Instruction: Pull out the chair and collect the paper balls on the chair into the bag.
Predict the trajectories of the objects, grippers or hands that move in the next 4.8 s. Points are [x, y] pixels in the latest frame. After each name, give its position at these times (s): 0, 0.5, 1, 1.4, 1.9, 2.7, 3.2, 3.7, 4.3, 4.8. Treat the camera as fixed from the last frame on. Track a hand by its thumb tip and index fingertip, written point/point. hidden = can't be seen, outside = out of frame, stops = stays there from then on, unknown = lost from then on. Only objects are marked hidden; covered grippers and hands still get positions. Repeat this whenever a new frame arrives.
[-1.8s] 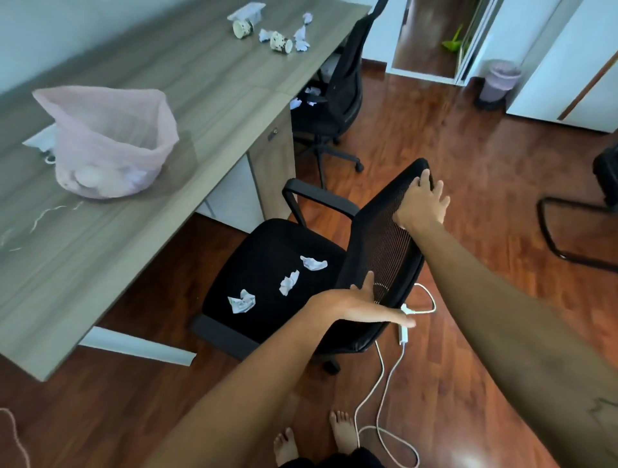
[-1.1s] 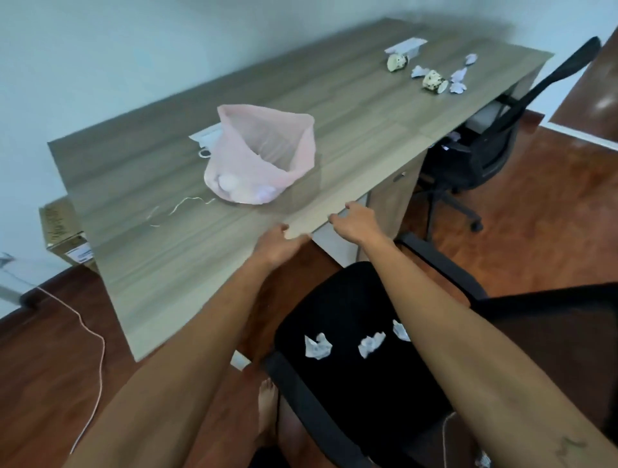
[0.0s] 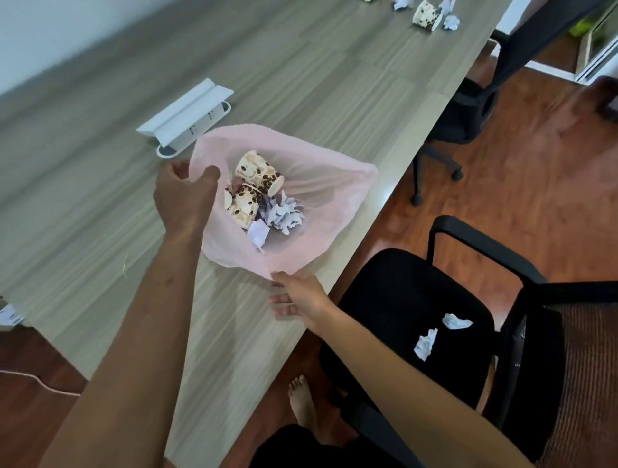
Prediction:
pink plastic bag: [275, 198] [271, 208] [268, 208] [272, 205] [282, 196] [310, 198] [313, 194] [296, 202] [322, 199] [364, 212]
crumpled white paper ball: [377, 365] [377, 365] [379, 351] [374, 300] [289, 220] hidden hidden hidden hidden hidden
crumpled white paper ball: [425, 344] [425, 344] [425, 344] [425, 344] [425, 344] [430, 335] [412, 328] [312, 203] hidden hidden
left hand: [212, 167]/[193, 165] [243, 241]/[192, 224] [240, 246]/[214, 241] [233, 232]/[220, 233] [243, 225]/[238, 224] [309, 230]/[289, 215] [310, 229]/[293, 217] [258, 239]/[247, 225] [277, 209]/[274, 207] [324, 227]/[317, 221]
right hand: [272, 275]/[272, 282] [333, 327]/[334, 333] [362, 367]/[372, 351] [371, 309]/[377, 299] [279, 243]/[281, 204] [402, 335]/[420, 327] [400, 328]/[408, 327] [301, 218]/[304, 202] [390, 236]/[389, 239] [443, 285]/[431, 289]

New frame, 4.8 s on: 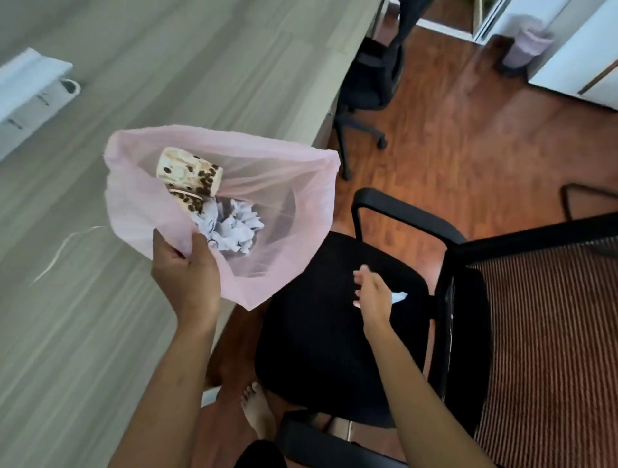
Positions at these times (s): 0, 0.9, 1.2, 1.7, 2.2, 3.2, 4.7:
black mesh office chair: [425, 343] [425, 343] [425, 343] [425, 343] [425, 343] [413, 318] [292, 279]
pink plastic bag: [224, 207] [222, 213] [214, 215] [204, 220] [198, 237] stops
crumpled white paper ball: [397, 297] [348, 294] [340, 219] [194, 200] hidden hidden hidden
left hand: [192, 233]/[184, 225] [190, 250]/[182, 233] [146, 251]/[137, 237] [127, 239]/[90, 245] [133, 286]/[38, 287] outside [379, 450]/[366, 329]
right hand: [364, 269]/[354, 274] [350, 300]/[345, 296] [338, 228]/[344, 221] [222, 251]/[214, 234] [299, 250]/[294, 235] outside [402, 227]/[437, 187]

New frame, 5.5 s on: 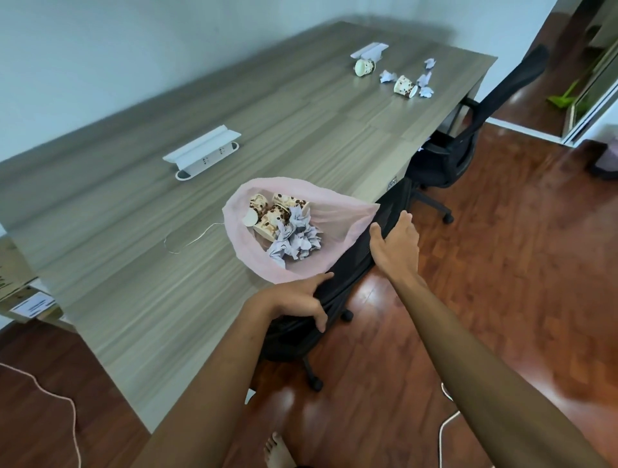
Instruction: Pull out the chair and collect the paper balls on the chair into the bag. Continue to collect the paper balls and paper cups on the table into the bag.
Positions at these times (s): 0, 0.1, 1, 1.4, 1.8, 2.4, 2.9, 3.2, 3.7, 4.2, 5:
pink plastic bag: [292, 227] [292, 227] [316, 184] [392, 110] [414, 89] [408, 61] [407, 68] [411, 60] [405, 57] [395, 59] [393, 61]
patterned paper cup: [406, 87] [406, 87] [406, 87] [406, 87] [406, 87] [406, 87] [407, 78] [407, 73] [409, 64] [412, 14] [392, 50]
left hand: [327, 329]/[334, 274] [334, 320]/[331, 273] [261, 149]/[263, 147] [348, 69]/[351, 69] [373, 60]/[374, 59] [377, 34]/[383, 30] [382, 36]/[387, 34] [380, 40]/[385, 37] [369, 34]/[375, 31] [368, 27]/[369, 30] [364, 34]/[367, 34]
right hand: [376, 225]/[405, 212] [371, 217]/[398, 201] [374, 147]/[371, 149] [437, 81]/[436, 81] [451, 69]/[447, 71] [427, 38]/[426, 40] [417, 56]/[422, 55] [413, 76]/[410, 81] [414, 76]/[413, 81] [420, 20]/[410, 24] [387, 37]/[386, 43]

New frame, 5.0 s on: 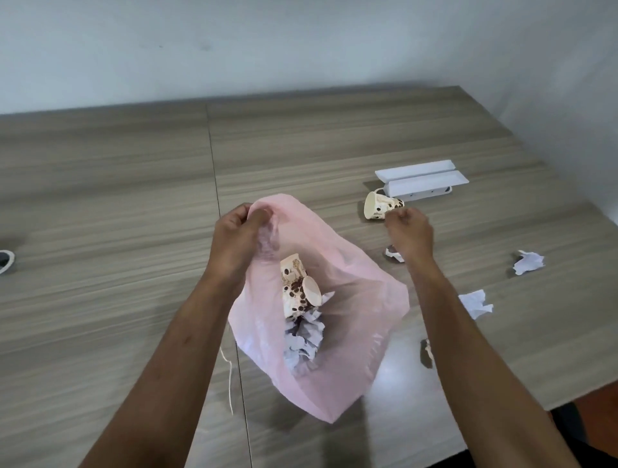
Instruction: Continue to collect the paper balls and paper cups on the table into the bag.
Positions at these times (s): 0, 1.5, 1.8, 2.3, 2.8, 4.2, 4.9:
pink plastic bag: [314, 309] [302, 320] [311, 330] [317, 323] [324, 316] [316, 322] [337, 329]
patterned paper cup: [382, 206] [336, 304] [285, 266] [303, 286] hidden hidden hidden
crumpled white paper ball: [394, 254] [394, 254] [394, 254] [394, 254] [399, 247] [309, 330] hidden
crumpled white paper ball: [430, 351] [430, 351] [430, 351] [430, 351] [430, 351] [430, 351] [442, 351]
left hand: [268, 213]/[274, 217] [244, 222]/[255, 226] [251, 231]/[259, 239] [278, 225]/[284, 232] [294, 229]/[300, 234] [268, 232]/[272, 237] [341, 233]/[337, 241]
right hand: [392, 213]/[384, 221] [331, 293]/[335, 284] [280, 290]/[294, 267] [411, 254]/[407, 259] [378, 254]/[384, 255] [328, 323]/[331, 291] [428, 371]/[428, 355]

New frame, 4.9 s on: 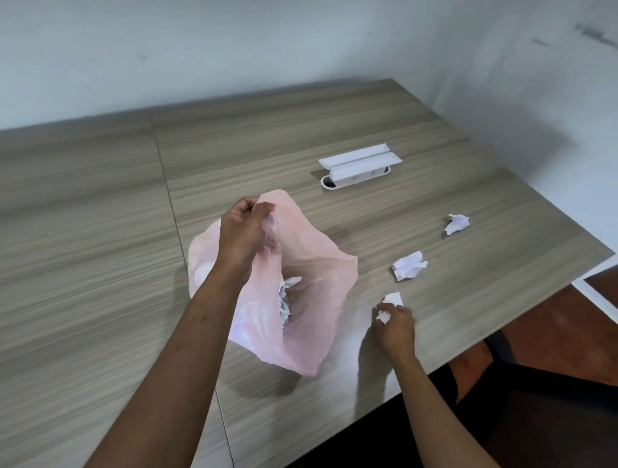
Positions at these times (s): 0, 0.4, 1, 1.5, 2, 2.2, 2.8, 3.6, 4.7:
pink plastic bag: [278, 288] [317, 275] [341, 289] [361, 286] [356, 289] [356, 288] [351, 285] [380, 233] [400, 233]
crumpled white paper ball: [389, 307] [407, 278] [338, 309] hidden hidden hidden hidden hidden hidden
crumpled white paper ball: [408, 265] [408, 265] [408, 265] [414, 261] [426, 287] [440, 268] [340, 300] hidden hidden
left hand: [271, 206]/[268, 212] [302, 186]/[300, 190] [313, 202]/[320, 206] [338, 204]/[346, 207] [331, 217]/[340, 218] [325, 214]/[332, 214] [319, 200]/[327, 203] [356, 149]/[363, 150] [381, 166]/[388, 166]
right hand: [378, 325]/[377, 313] [394, 278]/[404, 267] [322, 262]/[313, 246] [418, 258]/[416, 247] [416, 298]/[416, 298] [439, 269]/[436, 271] [343, 268]/[334, 250] [433, 241]/[431, 236] [454, 242]/[455, 244]

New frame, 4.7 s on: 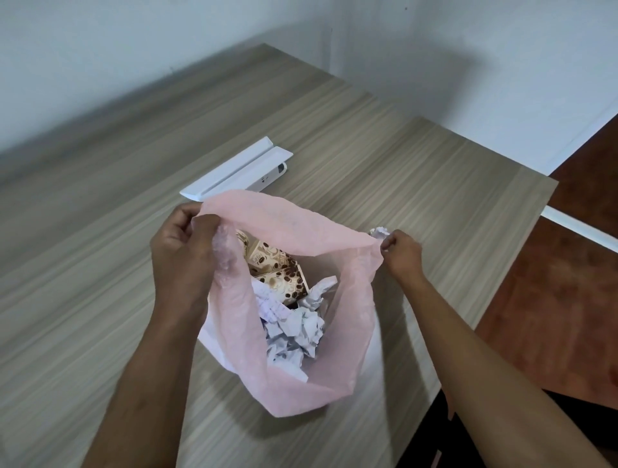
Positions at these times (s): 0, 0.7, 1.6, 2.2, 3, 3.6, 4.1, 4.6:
pink plastic bag: [288, 299] [268, 304] [287, 285] [280, 331] [281, 379] stops
crumpled white paper ball: [380, 234] [292, 339] hidden hidden hidden hidden hidden hidden
black mesh office chair: [541, 425] [541, 425] [541, 425] [541, 425] outside outside outside outside
left hand: [212, 215]/[220, 213] [157, 234]/[162, 230] [152, 204]/[149, 205] [348, 305]/[299, 240] unknown
right hand: [383, 247]/[384, 250] [302, 296]/[306, 278] [390, 229]/[385, 228] [505, 367]/[510, 366] outside outside unknown

